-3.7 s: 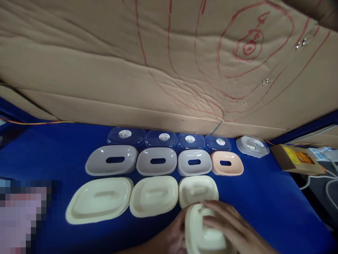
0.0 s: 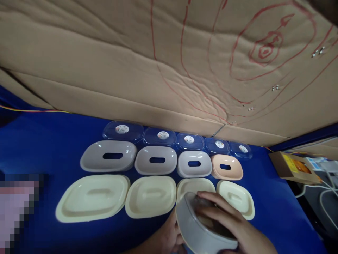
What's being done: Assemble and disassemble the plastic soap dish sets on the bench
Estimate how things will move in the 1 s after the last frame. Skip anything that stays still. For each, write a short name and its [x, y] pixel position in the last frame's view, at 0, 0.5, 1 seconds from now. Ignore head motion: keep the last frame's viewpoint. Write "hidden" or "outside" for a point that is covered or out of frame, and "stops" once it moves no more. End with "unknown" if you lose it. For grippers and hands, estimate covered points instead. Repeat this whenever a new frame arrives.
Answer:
cream soap dish base: [181, 227] [189, 231] [199, 236]

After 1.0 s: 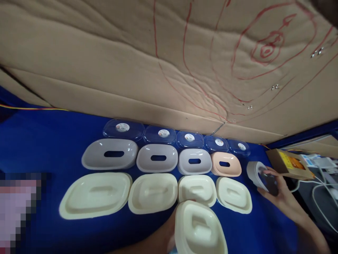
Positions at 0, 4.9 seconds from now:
cream soap dish base: [200, 229] [235, 218]
grey slotted soap tray: [110, 155] [97, 172]

